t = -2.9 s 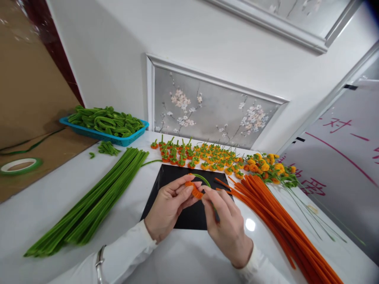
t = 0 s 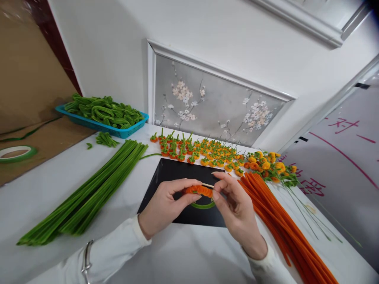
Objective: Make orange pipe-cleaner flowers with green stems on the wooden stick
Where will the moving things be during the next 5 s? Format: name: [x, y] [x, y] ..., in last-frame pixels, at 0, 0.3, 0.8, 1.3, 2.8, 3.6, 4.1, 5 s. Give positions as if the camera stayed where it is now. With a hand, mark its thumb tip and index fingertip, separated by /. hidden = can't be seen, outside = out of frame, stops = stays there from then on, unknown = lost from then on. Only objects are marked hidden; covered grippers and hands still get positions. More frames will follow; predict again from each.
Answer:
right hand: [216, 194]/[214, 176] [218, 195]/[215, 177] [220, 194]/[215, 182] [216, 200]/[208, 187] [216, 198]/[205, 191] stops

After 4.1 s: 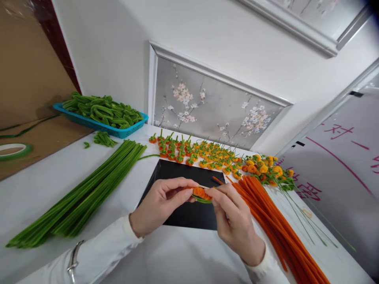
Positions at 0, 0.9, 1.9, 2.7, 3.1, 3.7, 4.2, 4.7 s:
orange pipe-cleaner flower with green stem: [201, 193] [200, 193] [199, 184] [202, 207] [201, 207] [197, 200] [189, 198] [188, 196]
left hand: [193, 191]/[201, 188] [196, 195]/[201, 191] [195, 189]/[195, 182] [202, 200]/[193, 213] [201, 199]/[193, 214] [199, 202]/[201, 197] [189, 205]/[196, 201] [186, 200]/[198, 194]
right hand: [217, 203]/[204, 193] [214, 203]/[205, 196] [206, 199]/[201, 191] [205, 199]/[196, 202] [210, 194]/[202, 194] [205, 195]/[201, 201] [200, 201]/[198, 202] [216, 198]/[212, 195]

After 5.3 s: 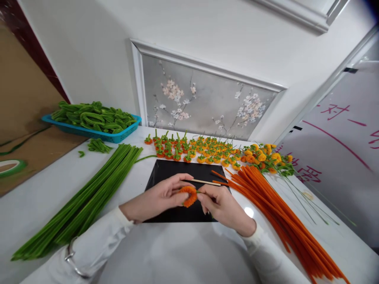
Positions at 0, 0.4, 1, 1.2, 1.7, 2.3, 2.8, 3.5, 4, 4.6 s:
orange pipe-cleaner flower with green stem: [190, 195] [183, 210] [181, 194] [184, 187] [188, 195] [189, 198] [196, 194] stops
left hand: [189, 194]/[193, 180] [198, 196]/[193, 205] [190, 197]/[189, 202] [189, 190]/[192, 191] [193, 202]/[198, 192] [200, 209]/[201, 189] [193, 199]/[196, 197] [198, 198]/[195, 193] [199, 197]/[195, 192] [195, 206]/[200, 190]
right hand: [199, 196]/[204, 210] [194, 203]/[197, 212] [210, 196]/[216, 207] [216, 197]/[222, 209] [198, 200]/[202, 212] [198, 197]/[197, 198] [203, 191]/[206, 200] [203, 194]/[197, 188] [200, 192]/[198, 192] [201, 192]/[199, 191]

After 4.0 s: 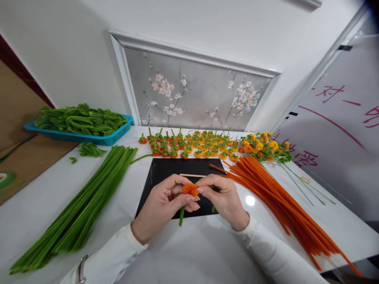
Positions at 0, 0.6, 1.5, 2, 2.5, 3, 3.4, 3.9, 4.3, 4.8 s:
left hand: [195, 194]/[192, 189] [193, 202]/[197, 186] [189, 195]/[193, 186] [189, 193]/[194, 191] [194, 193]/[192, 198] [192, 194]/[193, 179] [191, 194]/[192, 185] [192, 193]/[193, 188] [192, 196]/[191, 191] [190, 189]/[190, 178]
right hand: [197, 188]/[195, 189] [197, 188]/[195, 187] [200, 190]/[196, 183] [194, 194]/[194, 188] [194, 194]/[188, 184] [195, 194]/[188, 180] [195, 192]/[187, 183] [202, 185]/[196, 189] [196, 190]/[198, 195] [202, 186]/[198, 190]

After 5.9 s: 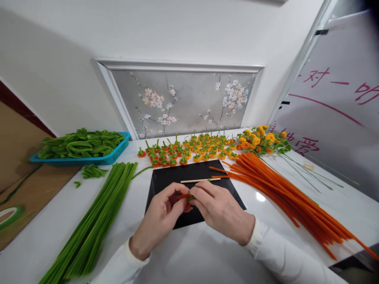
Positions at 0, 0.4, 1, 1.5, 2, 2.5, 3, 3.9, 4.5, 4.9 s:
left hand: [189, 198]/[192, 196] [183, 193]/[187, 186] [188, 194]/[193, 190] [190, 202]/[198, 189] [187, 202]/[196, 190] [192, 199]/[194, 191] [190, 199]/[192, 190] [186, 200]/[192, 192] [186, 205]/[186, 180] [200, 214]/[197, 198]
right hand: [194, 199]/[188, 196] [196, 198]/[187, 197] [190, 205]/[186, 200] [198, 201]/[196, 204] [201, 202]/[193, 200] [202, 201]/[196, 200] [195, 197]/[195, 202] [193, 195]/[193, 203] [197, 192]/[196, 203] [194, 199]/[193, 205]

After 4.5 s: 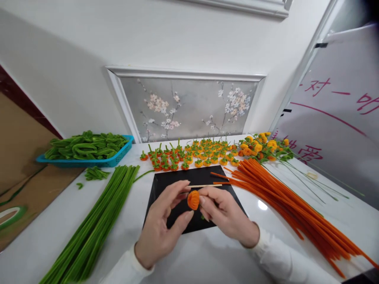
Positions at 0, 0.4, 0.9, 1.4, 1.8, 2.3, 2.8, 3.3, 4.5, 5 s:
orange pipe-cleaner flower with green stem: [194, 200] [193, 208] [189, 203] [189, 208] [185, 203] [189, 209] [190, 206] [191, 203] [187, 200] [186, 200]
left hand: [188, 210]/[189, 185] [202, 221]/[199, 203] [194, 210]/[195, 196] [191, 207]/[192, 202] [188, 202]/[191, 200] [191, 210]/[192, 205] [189, 208]/[192, 205] [189, 205]/[194, 198] [186, 202]/[190, 196] [183, 204]/[187, 191]
right hand: [199, 198]/[198, 208] [196, 204]/[195, 211] [196, 201]/[193, 207] [201, 203]/[192, 208] [198, 205]/[191, 201] [204, 205]/[193, 207] [201, 198]/[198, 195] [195, 203]/[191, 203] [193, 202]/[187, 202] [192, 205]/[184, 201]

